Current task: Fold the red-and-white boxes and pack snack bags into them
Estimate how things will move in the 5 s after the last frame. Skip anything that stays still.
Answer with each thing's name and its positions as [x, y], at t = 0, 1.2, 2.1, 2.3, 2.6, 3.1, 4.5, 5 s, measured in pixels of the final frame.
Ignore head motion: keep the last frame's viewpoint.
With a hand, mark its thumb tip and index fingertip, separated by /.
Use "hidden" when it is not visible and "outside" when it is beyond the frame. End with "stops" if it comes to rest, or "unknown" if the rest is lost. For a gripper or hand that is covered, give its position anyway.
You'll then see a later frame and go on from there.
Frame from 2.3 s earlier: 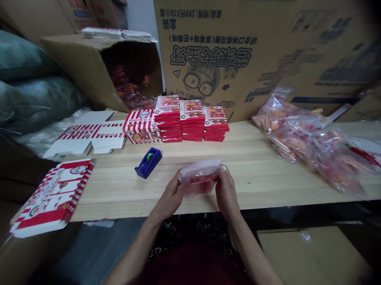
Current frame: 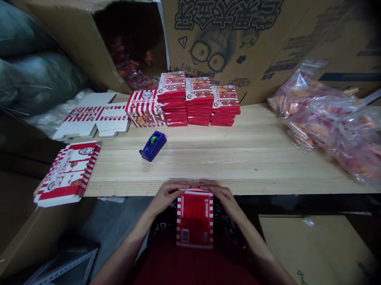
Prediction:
red-and-white striped box: [195, 219] [194, 218] [193, 222] [194, 220] [194, 216] [199, 170] [256, 93] [227, 87]
left hand: [186, 191]/[190, 187] [185, 193]/[192, 186] [144, 147]/[143, 151] [149, 149]/[146, 153] [145, 148]/[145, 152] [145, 157]/[147, 158] unknown
right hand: [210, 188]/[203, 188] [205, 192]/[196, 185] [201, 194]/[197, 189] [203, 193]/[198, 188] [203, 191]/[198, 187] [221, 165]/[217, 158] [259, 119]/[251, 111] [233, 108]/[225, 100]

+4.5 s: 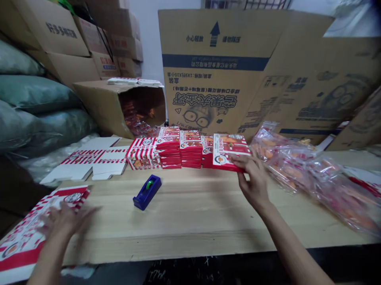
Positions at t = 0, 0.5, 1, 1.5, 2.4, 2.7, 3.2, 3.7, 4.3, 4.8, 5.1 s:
red-and-white striped box: [231, 152] [213, 140] stops
red-and-white striped box: hidden hidden [146, 210] [201, 246] [206, 252] [199, 257] [198, 261] [199, 280] [202, 283] [201, 284] outside
right hand: [239, 170]/[231, 164] [219, 155]/[212, 149] [205, 203]/[198, 192] [207, 239]/[201, 227] [206, 237]/[203, 231] [217, 253]/[204, 234] [203, 246]/[202, 233] [210, 240]/[207, 224] [212, 229]/[212, 219] [215, 238]/[206, 231] [213, 240]/[209, 240]

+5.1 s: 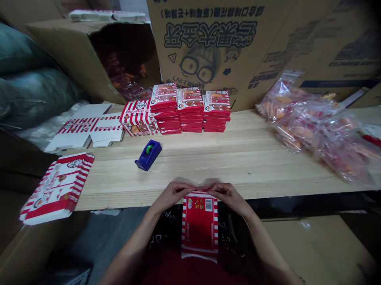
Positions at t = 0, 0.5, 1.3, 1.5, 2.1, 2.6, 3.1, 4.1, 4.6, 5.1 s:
red-and-white striped box: [200, 224] [200, 222] [203, 224] [208, 205] [199, 179] [193, 178] [188, 175] [178, 175] [179, 174] [180, 172]
clear snack bag: hidden hidden hidden hidden hidden hidden hidden hidden [311, 149] [291, 168]
clear snack bag: hidden hidden hidden hidden hidden hidden hidden [295, 131] [256, 131] [234, 138]
left hand: [192, 191]/[197, 189] [194, 187]/[198, 186] [179, 186]/[182, 175] [143, 157]/[141, 157] [138, 160]/[138, 166] [153, 167]/[155, 165] [188, 176]/[173, 159] [175, 169]/[174, 162] unknown
right hand: [210, 193]/[206, 192] [204, 187]/[200, 187] [210, 193]/[205, 190] [221, 181]/[217, 178] [213, 175]/[208, 168] [205, 179]/[198, 171] [201, 190]/[192, 182] [288, 129]/[307, 124] [260, 143]/[257, 135] [341, 170]/[350, 170]

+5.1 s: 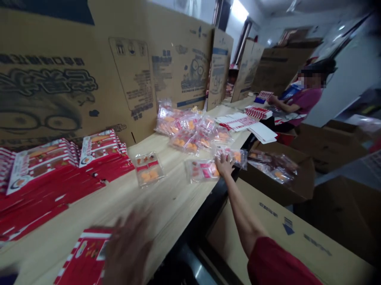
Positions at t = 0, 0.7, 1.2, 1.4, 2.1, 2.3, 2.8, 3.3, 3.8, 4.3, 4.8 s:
red-and-white striped box: [86, 260] [86, 260] [86, 260] [86, 260] outside outside outside outside outside outside outside
clear snack bag: [202, 170] [181, 262] outside outside hidden hidden outside hidden outside outside outside
clear snack bag: [232, 157] [185, 182] [181, 179] stops
left hand: [146, 239]/[153, 221] [162, 264]/[175, 245] outside unknown
right hand: [219, 157]/[223, 154] [179, 195]/[179, 184] [120, 276]/[121, 247] outside/[108, 274] outside outside outside outside outside outside outside

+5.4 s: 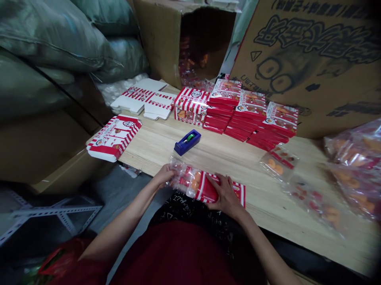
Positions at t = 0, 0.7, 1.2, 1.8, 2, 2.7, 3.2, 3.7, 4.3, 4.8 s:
red-and-white striped box: [220, 192] [218, 189] [239, 176] [250, 186] [251, 186] [249, 183] [235, 221] [224, 226] [223, 227] [226, 231]
clear snack bag: [186, 179] [195, 176] [240, 167] [246, 184] [246, 185] [246, 179] [238, 197] [231, 199] hidden hidden
left hand: [182, 174]/[183, 168] [192, 173]/[192, 166] [230, 188]/[248, 178] [237, 182]/[239, 160] [239, 176]/[242, 176] [237, 170]/[242, 167] [231, 188]/[236, 188] [209, 188]/[214, 185] [221, 197]/[226, 194] [223, 198]/[228, 197]
right hand: [208, 202]/[207, 175] [204, 197]/[212, 169] [220, 185]/[266, 173] [272, 188]/[263, 176] [264, 189]/[257, 182] [269, 183]/[262, 181] [256, 203]/[248, 196] [245, 206]/[241, 204] [248, 208]/[236, 200] [241, 209]/[236, 209]

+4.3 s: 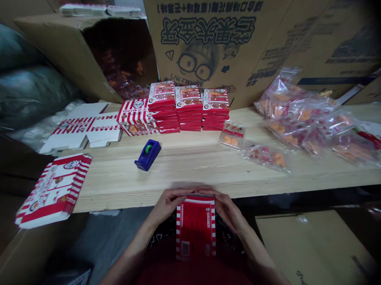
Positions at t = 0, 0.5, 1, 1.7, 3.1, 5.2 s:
red-and-white striped box: [196, 227] [198, 230] [197, 225] [196, 230] [190, 176] [187, 91]
left hand: [188, 198]/[194, 191] [189, 198]/[196, 194] [192, 194]/[196, 191] [187, 206]/[195, 195] unknown
right hand: [213, 195]/[203, 192] [208, 199]/[204, 201] [202, 194]/[198, 191] [207, 206]/[199, 196] [202, 177]/[195, 171] [192, 104]/[185, 100]

